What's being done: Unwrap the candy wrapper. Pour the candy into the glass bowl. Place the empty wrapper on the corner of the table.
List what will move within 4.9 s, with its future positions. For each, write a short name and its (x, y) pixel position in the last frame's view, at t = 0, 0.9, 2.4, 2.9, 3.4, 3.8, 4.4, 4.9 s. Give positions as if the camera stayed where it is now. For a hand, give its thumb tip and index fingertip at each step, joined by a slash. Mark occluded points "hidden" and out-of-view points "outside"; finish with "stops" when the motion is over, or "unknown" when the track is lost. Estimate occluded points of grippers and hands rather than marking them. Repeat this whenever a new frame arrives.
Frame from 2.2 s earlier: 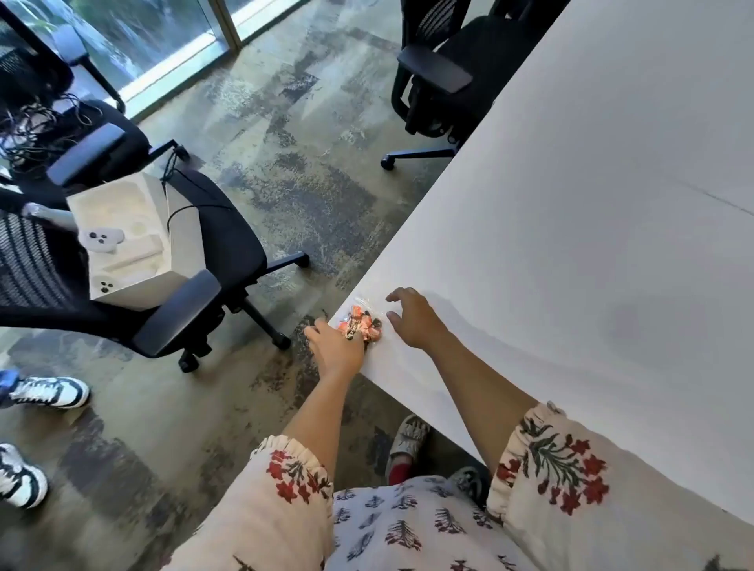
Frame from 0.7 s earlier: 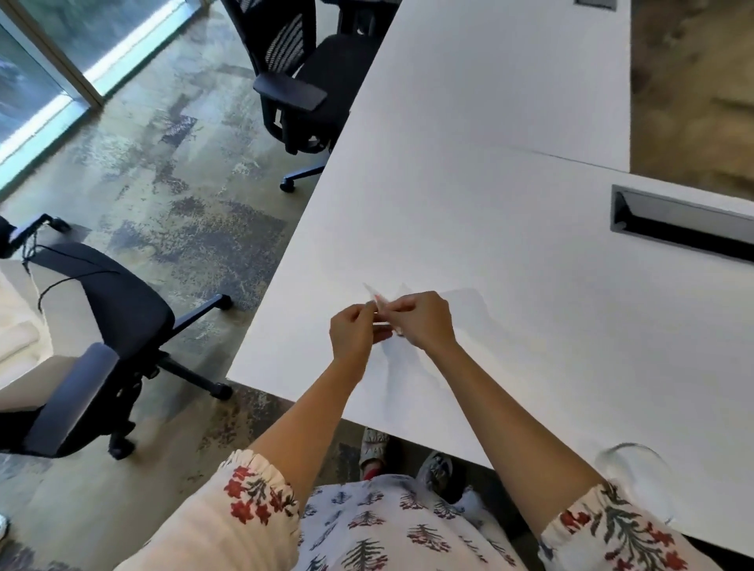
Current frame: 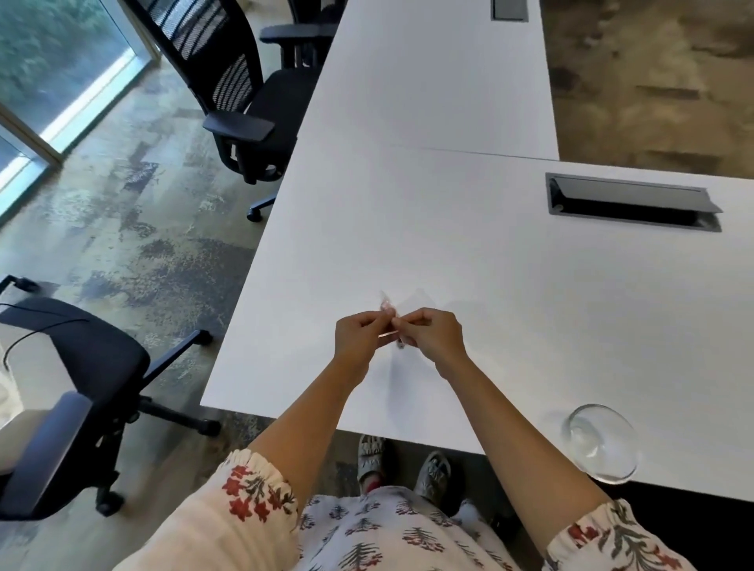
clear plastic candy wrapper: (396, 321) (429, 332) (639, 439) (639, 462) (644, 457) (659, 446) (597, 367) (497, 330)
orange and gold candies: (397, 330) (426, 340) (647, 456) (641, 460) (601, 442) (595, 444) stops
left hand: (390, 310)/(397, 325) (414, 327)/(405, 337) (595, 409)/(598, 409) (560, 461)/(581, 432) (557, 464)/(578, 433) (559, 462)/(576, 431) (585, 398)/(563, 380) (490, 341)/(485, 335)
right hand: (393, 323)/(399, 327) (449, 325)/(453, 325) (675, 432)/(635, 427) (670, 446)/(655, 451) (669, 445)/(656, 444) (706, 431)/(679, 440) (648, 387)/(628, 379) (530, 347)/(527, 340)

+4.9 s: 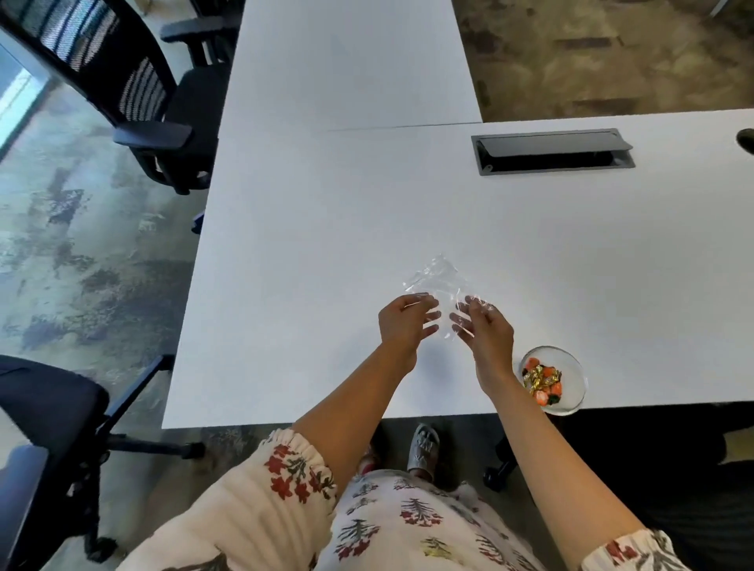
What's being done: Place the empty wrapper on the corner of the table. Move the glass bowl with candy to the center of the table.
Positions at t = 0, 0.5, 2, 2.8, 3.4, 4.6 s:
clear plastic candy wrapper: (438, 294) (295, 317) (216, 368) stops
orange and gold candies: (542, 381) (542, 381) (542, 381) (544, 382) (540, 379) (392, 229)
small glass bowl: (551, 380) (551, 380) (551, 380) (549, 380) (547, 379) (395, 222)
left hand: (431, 305)/(427, 301) (288, 324)/(283, 323) (381, 296)/(378, 295) (512, 332)/(537, 348) (515, 339)/(540, 352) (348, 204)/(379, 205)
right hand: (470, 304)/(467, 298) (436, 306)/(431, 304) (520, 332)/(504, 328) (584, 379)/(574, 371) (583, 382)/(560, 362) (422, 212)/(403, 200)

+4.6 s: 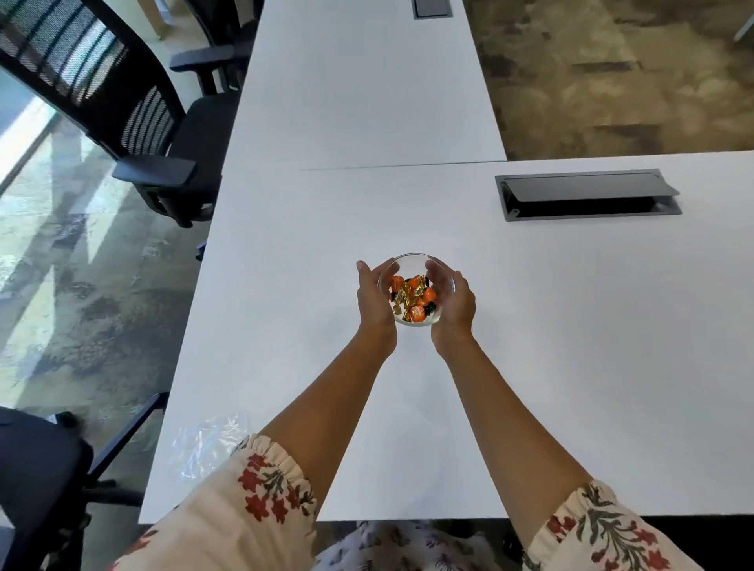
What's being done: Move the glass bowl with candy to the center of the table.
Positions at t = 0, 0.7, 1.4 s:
orange and gold candies: (412, 298) (355, 303) (363, 300)
small glass bowl: (416, 288) (356, 294) (366, 293)
left hand: (362, 267)/(397, 265) (315, 279)/(346, 277) (329, 276)/(357, 275)
right hand: (447, 277)/(426, 261) (380, 278)/(367, 274) (391, 278)/(377, 272)

